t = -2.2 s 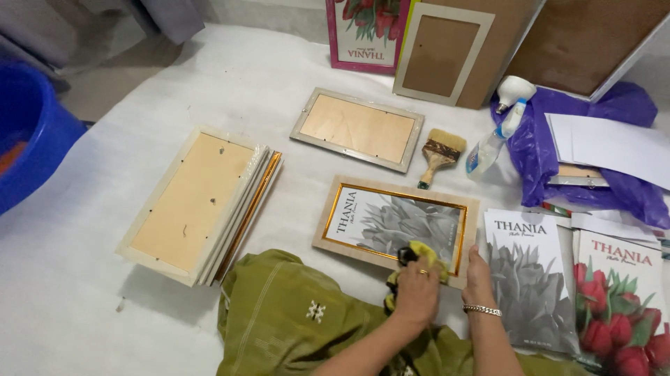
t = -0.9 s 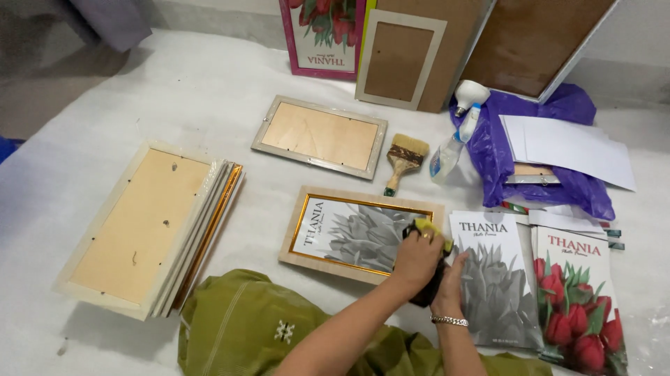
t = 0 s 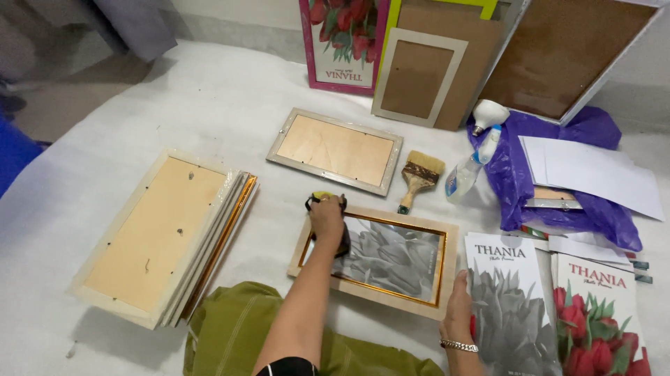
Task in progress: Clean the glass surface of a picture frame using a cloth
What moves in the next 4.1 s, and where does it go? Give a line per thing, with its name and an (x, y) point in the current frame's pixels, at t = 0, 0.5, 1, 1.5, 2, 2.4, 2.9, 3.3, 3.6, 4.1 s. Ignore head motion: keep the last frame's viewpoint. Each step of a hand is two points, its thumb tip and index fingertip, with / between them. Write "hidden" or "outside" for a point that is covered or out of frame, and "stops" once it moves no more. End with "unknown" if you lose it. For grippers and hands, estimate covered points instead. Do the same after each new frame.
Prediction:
yellow and black cloth: (328, 213) (379, 220) (292, 250) (312, 210) (304, 255) (336, 230) (326, 228) (412, 251) (312, 248) (385, 278)
left hand: (335, 202)/(333, 201) (392, 215)/(394, 212) (302, 248)/(303, 236) (320, 207)/(319, 198) (313, 259)/(319, 246) (352, 234)/(357, 220) (333, 221)/(332, 208) (417, 253)/(417, 244) (320, 248)/(315, 234) (398, 283)/(401, 277)
right hand: (466, 272)/(448, 277) (464, 274)/(455, 280) (460, 273)/(445, 274) (459, 272)/(447, 277) (456, 273)/(443, 278) (456, 275)/(445, 278) (453, 272)/(443, 278) (454, 275)/(450, 279) (453, 274)/(445, 278) (452, 281)/(445, 282)

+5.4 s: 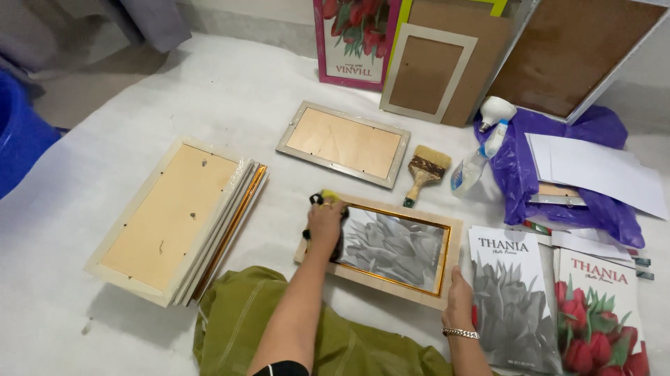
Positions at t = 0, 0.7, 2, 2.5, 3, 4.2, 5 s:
yellow and black cloth: (327, 213) (338, 220) (335, 221) (418, 243) (369, 256) (431, 253) (324, 255)
left hand: (338, 211)/(342, 204) (347, 213)/(345, 207) (348, 217)/(345, 206) (430, 246)/(435, 238) (383, 255)/(381, 248) (446, 254)/(449, 248) (340, 251)/(326, 239)
right hand: (458, 269)/(447, 271) (457, 269)/(449, 270) (459, 269)/(446, 273) (457, 269)/(453, 273) (460, 269)/(447, 273) (465, 282)/(456, 281) (469, 279)/(462, 275)

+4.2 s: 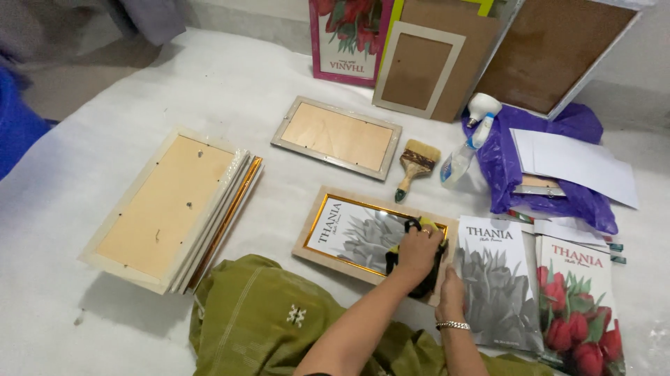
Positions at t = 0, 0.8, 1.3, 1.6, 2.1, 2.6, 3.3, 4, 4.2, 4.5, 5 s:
yellow and black cloth: (420, 241) (316, 245) (326, 252) (323, 252) (377, 264) (312, 244) (323, 224) (352, 213) (317, 212) (400, 221) (320, 209)
left hand: (435, 242)/(437, 236) (333, 241)/(318, 229) (337, 265)/(335, 247) (335, 259)/(329, 242) (402, 278)/(395, 266) (326, 248)/(322, 236) (331, 222)/(330, 217) (365, 208)/(363, 203) (329, 209)/(327, 199) (414, 215)/(414, 211) (327, 203)/(327, 200)
right hand: (452, 268)/(444, 269) (456, 266)/(449, 263) (449, 260)/(458, 246) (456, 266)/(458, 254) (457, 266)/(461, 257) (454, 258)/(458, 251) (451, 260)/(447, 251) stops

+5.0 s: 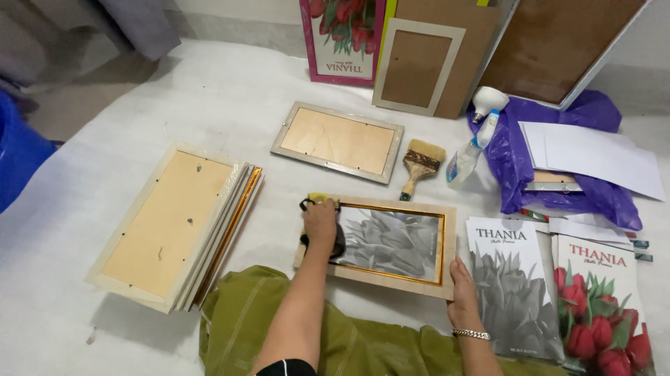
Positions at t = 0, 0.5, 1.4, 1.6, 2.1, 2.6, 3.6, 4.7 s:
yellow and black cloth: (321, 216) (391, 244) (410, 225) (414, 259) (338, 226) (339, 228) (361, 211) (408, 268)
left hand: (329, 210)/(329, 207) (406, 243)/(405, 236) (423, 224)/(425, 214) (427, 269)/(432, 262) (349, 226)/(349, 209) (348, 225)/(349, 215) (380, 212)/(380, 194) (424, 282)/(433, 273)

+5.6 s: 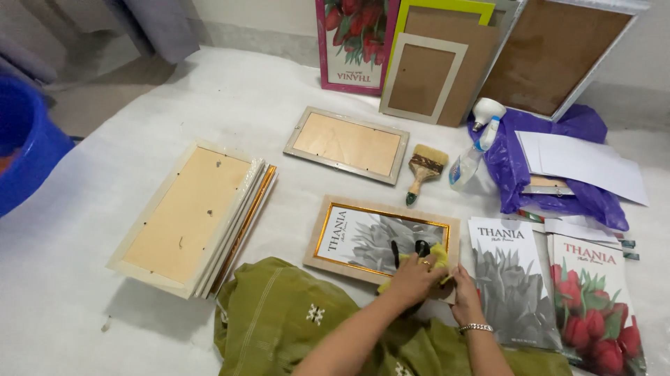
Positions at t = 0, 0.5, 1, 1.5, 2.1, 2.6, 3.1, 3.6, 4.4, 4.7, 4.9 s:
wooden picture frame with gold trim and gray tulip print: (382, 247) (387, 249) (388, 248) (375, 247) (387, 251) (392, 253) (390, 252) (396, 249) (383, 235) (379, 224) (374, 213)
yellow and black cloth: (421, 263) (290, 219) (319, 211) (458, 197) (447, 199) stops
left hand: (431, 277)/(445, 268) (298, 226)/(303, 215) (329, 216)/(306, 203) (457, 202)/(467, 193) (344, 211)/(340, 196) (322, 231)/(313, 231) (314, 221)/(321, 233) (315, 214)/(323, 220) (311, 213)/(313, 222) (305, 210)/(308, 216) (302, 197)/(306, 205)
right hand: (454, 269)/(449, 259) (455, 272)/(455, 264) (454, 274)/(456, 271) (447, 269)/(449, 269) (458, 266)/(447, 268) (466, 269)/(459, 270) (472, 268)/(458, 270) (479, 267)/(466, 279) (459, 261)/(452, 265) (454, 245)/(445, 247) (449, 234)/(440, 238)

